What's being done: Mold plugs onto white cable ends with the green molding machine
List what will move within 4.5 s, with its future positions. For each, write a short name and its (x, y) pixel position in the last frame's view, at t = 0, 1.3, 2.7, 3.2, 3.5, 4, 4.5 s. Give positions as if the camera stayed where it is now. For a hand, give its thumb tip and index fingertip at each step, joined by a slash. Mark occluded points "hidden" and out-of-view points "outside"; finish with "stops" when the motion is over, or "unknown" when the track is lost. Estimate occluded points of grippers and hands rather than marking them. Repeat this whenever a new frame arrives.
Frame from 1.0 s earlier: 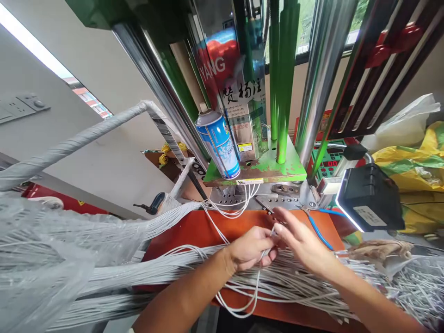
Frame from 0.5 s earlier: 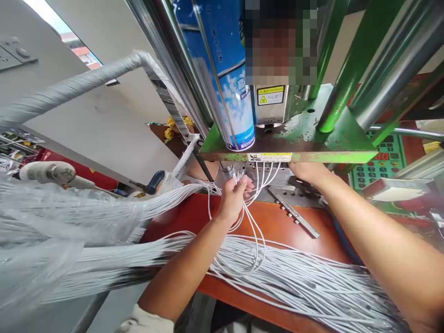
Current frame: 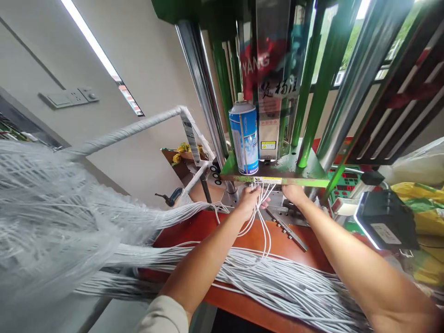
metal jig bar with pins: hidden (271, 233) (267, 235) (267, 235) (267, 235) (262, 232) (290, 223)
small bunch of white cables: (258, 199) (237, 234) (247, 257) (205, 215) (206, 205) hidden hidden
small bunch of white cables: (264, 227) (229, 287) (242, 288) (220, 228) (219, 223) (257, 275) (266, 245)
left hand: (265, 185)/(266, 193) (239, 229)/(243, 240) (255, 237)/(252, 253) (197, 186)/(198, 192) (194, 183)/(197, 188) (284, 247)/(286, 262) (286, 225)/(282, 233)
right hand: (276, 180)/(277, 178) (277, 233)/(279, 240) unknown

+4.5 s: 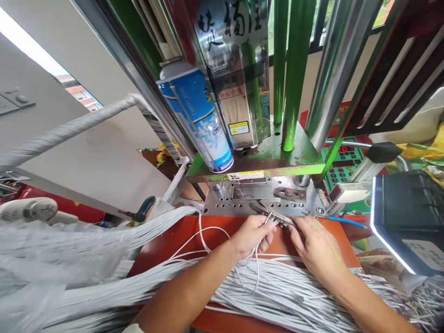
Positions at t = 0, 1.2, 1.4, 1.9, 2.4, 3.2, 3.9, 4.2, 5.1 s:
metal jig bar with pins: (283, 218) (272, 216) (272, 216) (273, 218) (271, 218) (271, 215) (270, 218) (272, 212) hidden
small bunch of white cables: (257, 250) (255, 257) (255, 259) (254, 257) (254, 254) (257, 249) (259, 251) (259, 244) (251, 206)
left hand: (278, 223)/(275, 231) (271, 225)/(267, 235) (273, 226)/(267, 235) (271, 222)/(268, 234) (264, 214)/(264, 226) (257, 217)/(253, 228) (258, 218)/(249, 230) (249, 238)/(243, 250) (249, 189)/(249, 186)
right hand: (292, 227)/(290, 225) (285, 230)/(285, 226) (284, 230)/(284, 226) (284, 232)/(283, 227) (283, 234)/(283, 229) (286, 229)/(286, 225) (285, 231)/(286, 229) (291, 220)/(290, 218) unknown

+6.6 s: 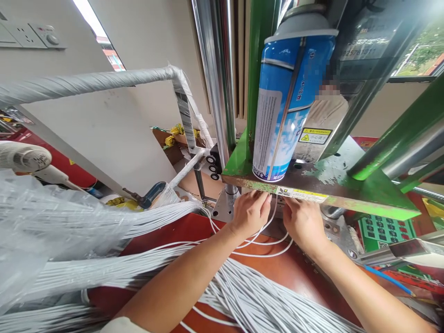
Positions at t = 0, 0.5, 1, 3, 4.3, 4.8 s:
small bunch of white cables: (269, 231) (270, 245) (265, 246) (257, 225) stops
left hand: (268, 199)/(270, 199) (278, 214)/(279, 208) (275, 209)/(277, 206) outside/(268, 308) outside/(310, 309) outside
right hand: (288, 203)/(282, 202) (289, 214)/(282, 201) (283, 212)/(280, 204) outside (310, 321)/(309, 318) unknown

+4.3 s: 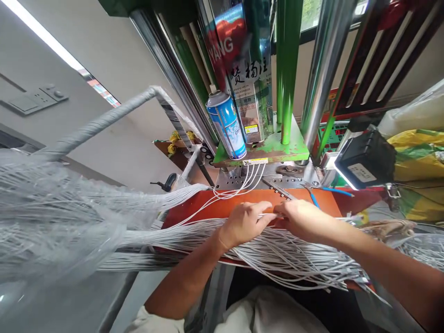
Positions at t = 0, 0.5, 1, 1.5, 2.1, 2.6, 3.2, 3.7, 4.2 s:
small bunch of white cables: hidden (290, 253) (279, 224) (261, 218) (260, 219) (261, 217) stops
left hand: (276, 217)/(272, 212) (300, 267)/(293, 275) (285, 224)/(286, 235) (286, 195)/(285, 204) (283, 197)/(277, 206) (281, 195)/(279, 204) (269, 187)/(267, 195) (273, 192)/(268, 200) (262, 189)/(264, 193)

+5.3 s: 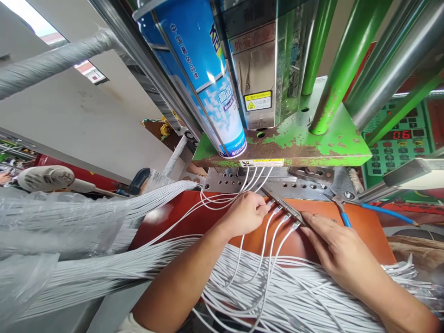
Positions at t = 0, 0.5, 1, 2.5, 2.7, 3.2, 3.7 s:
metal jig bar with pins: (287, 208) (288, 215) (287, 208) (289, 217) stops
metal jig bar with pins: hidden hidden hidden hidden hidden (281, 149) (299, 200)
small bunch of white cables: (246, 185) (246, 185) (246, 185) (259, 176) (258, 175) (258, 195) (231, 246)
small bunch of white cables: (265, 242) (265, 248) (272, 257) (271, 246) stops
left hand: (269, 207)/(256, 216) (269, 211)/(269, 218) (283, 220)/(274, 227) (272, 160)/(271, 170) (270, 160)/(271, 170) (271, 176)/(275, 192) (234, 248)/(250, 255)
right hand: (307, 230)/(298, 218) (304, 240)/(294, 229) (305, 224)/(300, 219) unknown

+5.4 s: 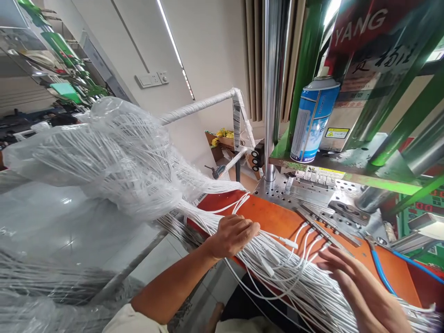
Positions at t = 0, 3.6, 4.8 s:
small bunch of white cables: (303, 248) (298, 210) (299, 230)
left hand: (253, 232)/(262, 227) (263, 202)/(264, 208) (309, 194)/(309, 191)
right hand: (339, 277)/(330, 252) (323, 189)/(324, 191) (315, 197)/(311, 189)

